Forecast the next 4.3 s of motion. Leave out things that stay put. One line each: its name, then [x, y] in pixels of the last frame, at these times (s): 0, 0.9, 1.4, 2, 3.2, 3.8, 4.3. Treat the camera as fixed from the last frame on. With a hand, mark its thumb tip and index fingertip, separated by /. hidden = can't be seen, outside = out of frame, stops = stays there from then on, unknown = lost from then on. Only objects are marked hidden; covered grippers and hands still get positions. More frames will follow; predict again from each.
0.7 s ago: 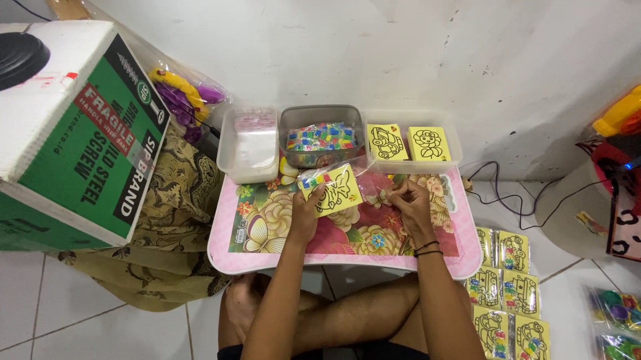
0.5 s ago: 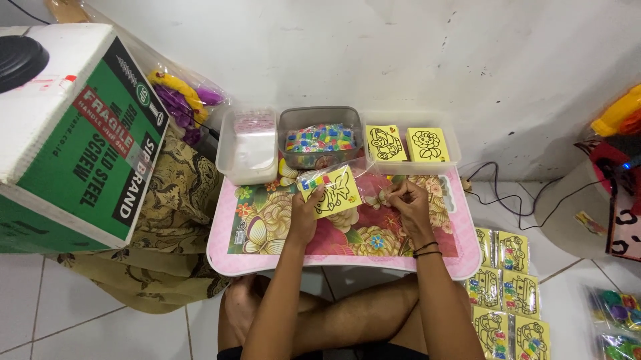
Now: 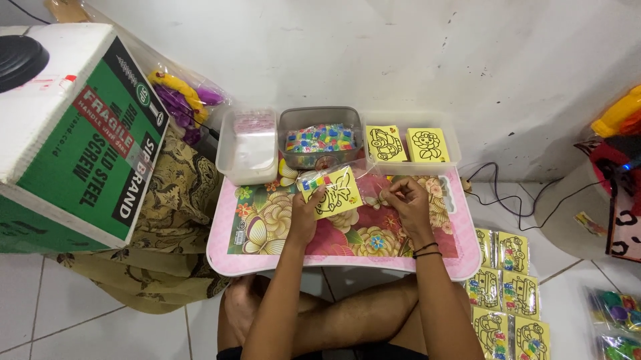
right hand: [382, 193]/[391, 192] [379, 193]/[386, 189] [385, 190]/[389, 190] [386, 191]/[392, 192] [387, 195]/[390, 193] [394, 189]/[409, 176] [407, 182]/[408, 182]

